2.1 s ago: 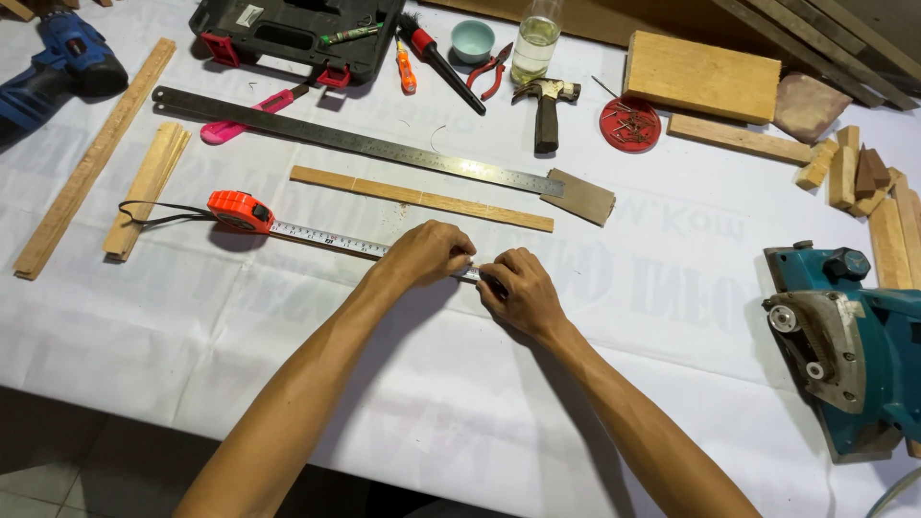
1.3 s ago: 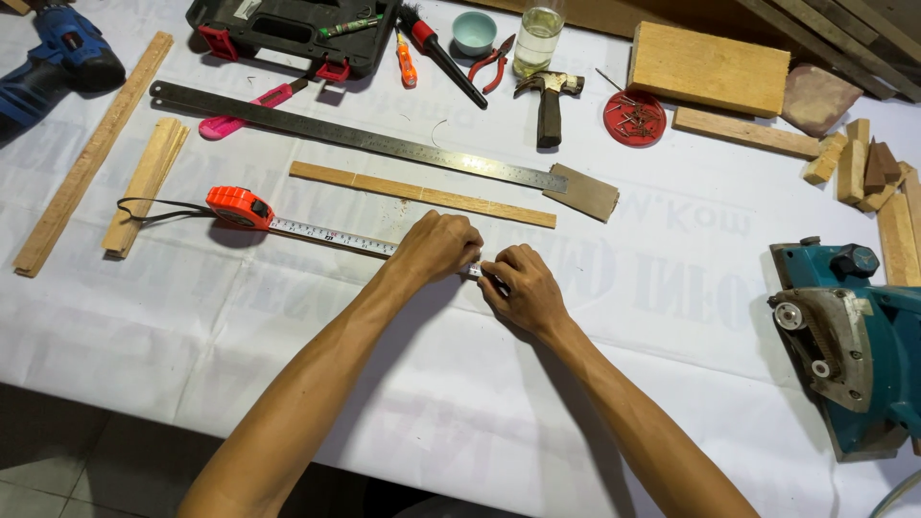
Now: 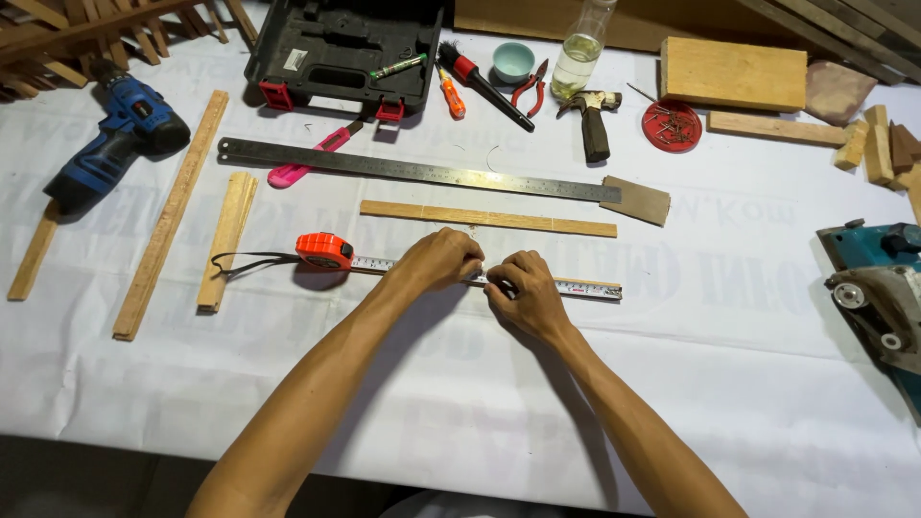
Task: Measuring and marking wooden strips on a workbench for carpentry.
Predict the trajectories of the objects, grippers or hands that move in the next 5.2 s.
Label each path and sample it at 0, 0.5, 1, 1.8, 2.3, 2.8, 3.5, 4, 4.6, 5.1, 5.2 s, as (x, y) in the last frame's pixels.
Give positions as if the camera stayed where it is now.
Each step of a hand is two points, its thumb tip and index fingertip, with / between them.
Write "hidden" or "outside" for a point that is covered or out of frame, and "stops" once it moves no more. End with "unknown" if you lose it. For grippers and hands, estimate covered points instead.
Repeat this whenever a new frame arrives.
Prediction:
orange tape measure: (324, 252) (324, 252) (324, 252) (324, 252) (324, 252) (324, 252) (324, 252) (356, 252) stops
left hand: (476, 265)/(478, 263) (480, 270)/(480, 270) (441, 246)/(442, 242) (386, 237)/(382, 241) (401, 242)/(393, 244) (405, 252)/(408, 254) (404, 240)/(401, 242) (365, 256)/(362, 240) (342, 270)/(352, 251) stops
right hand: (487, 290)/(493, 277) (486, 292)/(494, 282) (479, 288)/(487, 274) (416, 279)/(422, 264) (415, 277)/(424, 264) (414, 279)/(422, 265) (413, 278)/(422, 265) (417, 277)/(425, 263) (415, 278)/(425, 267) (418, 275)/(431, 265) (424, 267)/(434, 258)

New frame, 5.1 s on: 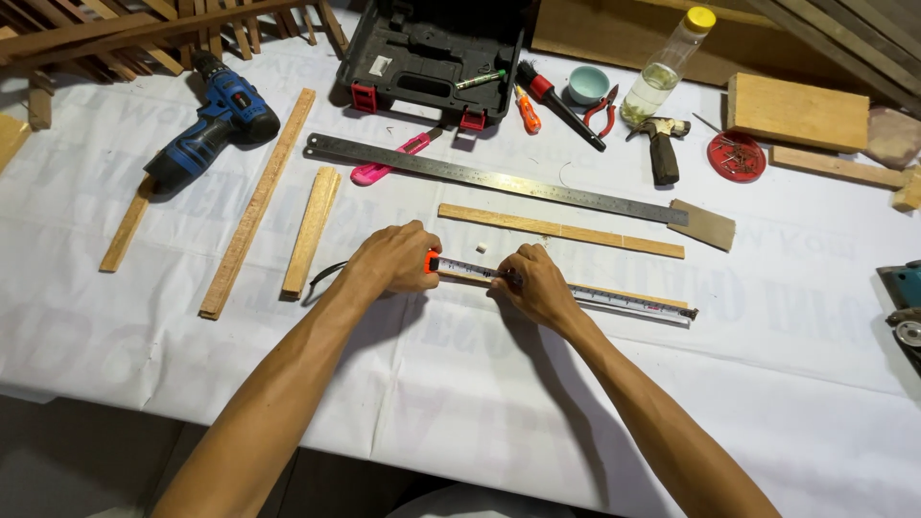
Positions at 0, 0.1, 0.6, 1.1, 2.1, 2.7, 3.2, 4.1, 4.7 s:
orange tape measure: (427, 262) (431, 257) (465, 242) (501, 245) (487, 243) (520, 246) (539, 259) (763, 332) (800, 315)
left hand: (426, 276)/(431, 256) (428, 276)/(435, 256) (478, 253)/(479, 241) (509, 256)/(508, 246) (502, 252)/(497, 226) (538, 259)/(520, 238) (560, 280)/(562, 224) (784, 368)/(804, 310) (825, 334)/(831, 296)
right hand: (492, 287)/(503, 278) (500, 279)/(510, 271) (534, 259)/(542, 256) (542, 252)/(539, 250) (573, 252)/(586, 252) (572, 252)/(572, 246) (555, 251)/(549, 238) (798, 331)/(796, 313) (840, 310)/(846, 296)

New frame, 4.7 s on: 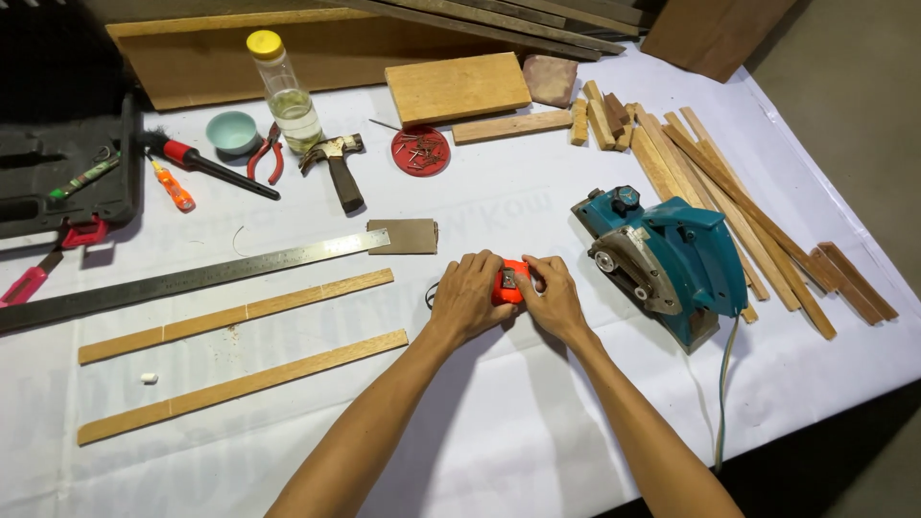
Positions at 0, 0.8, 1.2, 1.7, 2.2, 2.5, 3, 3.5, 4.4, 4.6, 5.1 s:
orange tape measure: (511, 282) (500, 279) (476, 279) stops
long steel ruler: (166, 283) (166, 283) (166, 283) (166, 283) (149, 288) (156, 285) (102, 275) (104, 329) (109, 427) (102, 461) (83, 495)
left hand: (508, 307)/(497, 271) (478, 333)/(474, 297) (361, 352)/(350, 354) (157, 405)/(144, 405) (94, 322)/(78, 294) (95, 306)/(93, 290) (53, 302)/(38, 276) (64, 356)/(63, 351) (79, 503)/(61, 466) (80, 491)/(79, 479) (43, 510)/outside
right hand: (518, 276)/(525, 257) (510, 295)/(509, 278) (372, 334)/(368, 319) (206, 353)/(198, 338) (149, 305)/(145, 278) (157, 295)/(150, 273) (134, 281)/(112, 258) (129, 324)/(86, 300) (84, 493)/(29, 488) (97, 473)/(42, 464) (65, 411)/(91, 348)

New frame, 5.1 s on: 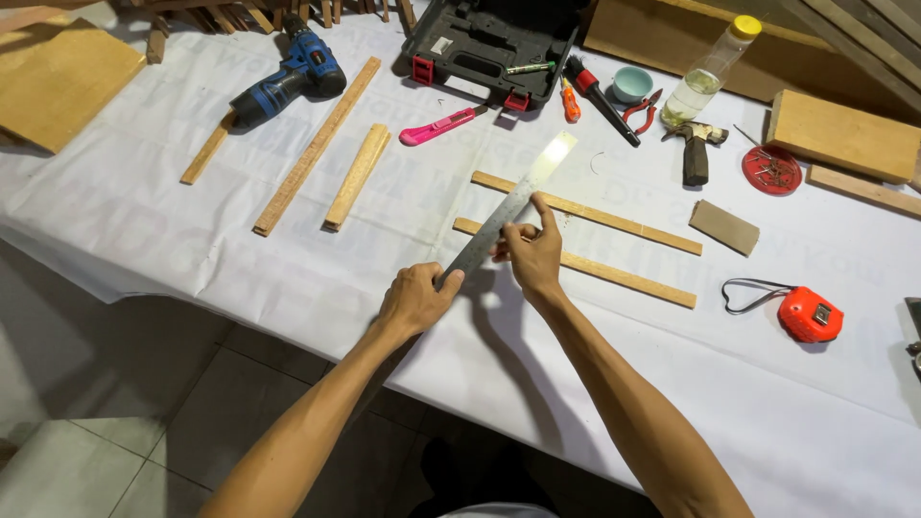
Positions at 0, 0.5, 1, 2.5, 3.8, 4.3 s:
long steel ruler: (445, 283) (434, 317) (441, 326) (452, 338) stops
small white chalk piece: (499, 232) (499, 232) (499, 232) (509, 242) (520, 249) (525, 251)
left hand: (461, 274)/(434, 298) (470, 250)/(474, 220) (466, 258)/(463, 226) (482, 266)/(478, 236) stops
right hand: (506, 224)/(533, 195) (483, 252)/(501, 226) (519, 259)/(526, 246) (512, 240)/(516, 239) (522, 252)/(524, 251) (529, 245)/(529, 244)

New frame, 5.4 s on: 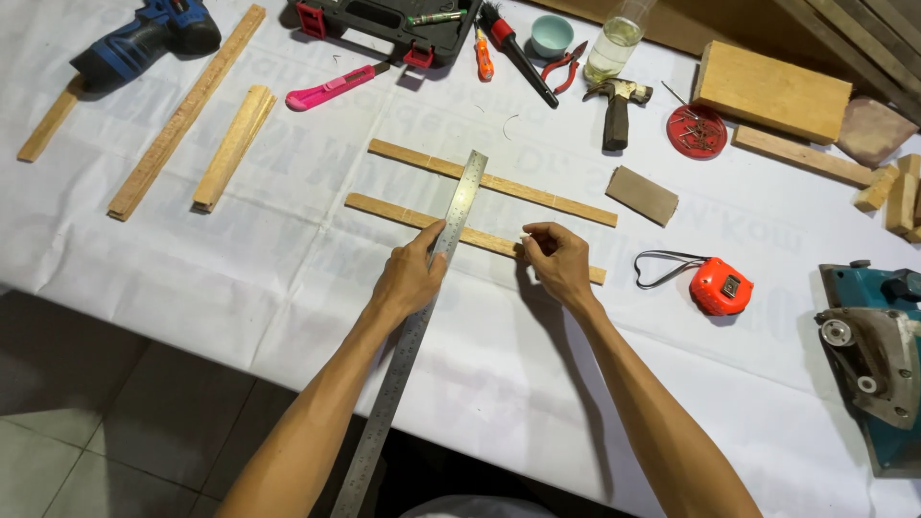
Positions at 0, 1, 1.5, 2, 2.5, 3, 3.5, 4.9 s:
long steel ruler: (412, 331) (427, 331) (428, 333) (428, 336) (424, 339) (423, 335) (424, 336) (477, 374)
small white chalk piece: (524, 236) (479, 227) (477, 228) (494, 223) (479, 225) (468, 235) (490, 215) (587, 271)
left hand: (441, 257)/(437, 223) (452, 262)/(448, 226) (454, 262)/(449, 227) (455, 262)/(447, 228) (463, 265)/(450, 231) (459, 262)/(443, 229) (458, 262)/(444, 230) (527, 298)/(521, 267)
right hand: (526, 237)/(525, 231) (480, 228)/(481, 221) (480, 230)/(480, 224) (497, 225)/(493, 220) (485, 228)/(485, 223) (477, 237)/(475, 230) (493, 216)/(493, 211) (589, 274)/(588, 269)

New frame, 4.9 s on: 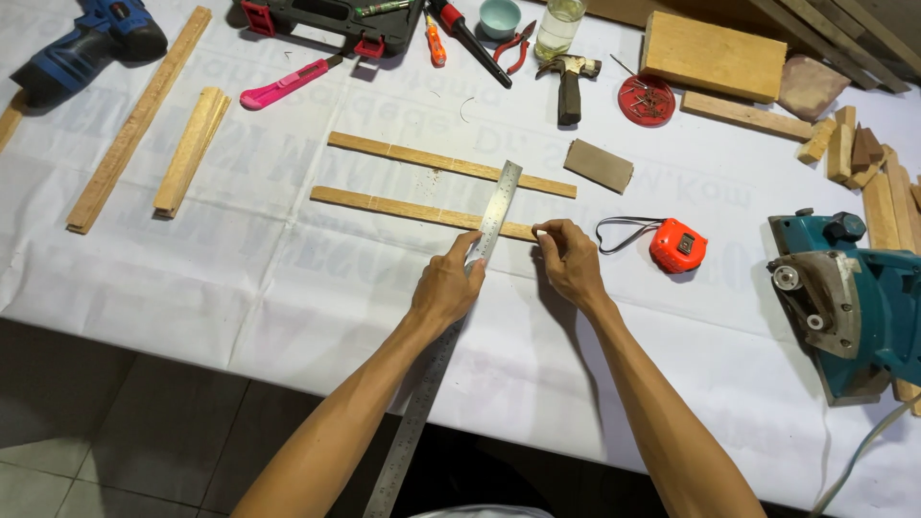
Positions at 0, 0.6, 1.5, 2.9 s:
long steel ruler: (443, 342) (480, 348) (479, 345) (506, 254)
small white chalk piece: (540, 233) (515, 232) (511, 233) hidden
left hand: (483, 263)/(475, 235) (504, 267)/(491, 240) (507, 264)/(490, 239) (508, 288)/(482, 273)
right hand: (542, 236)/(541, 232) (522, 224)/(522, 217) (517, 233)/(515, 226) (632, 198)/(621, 183)

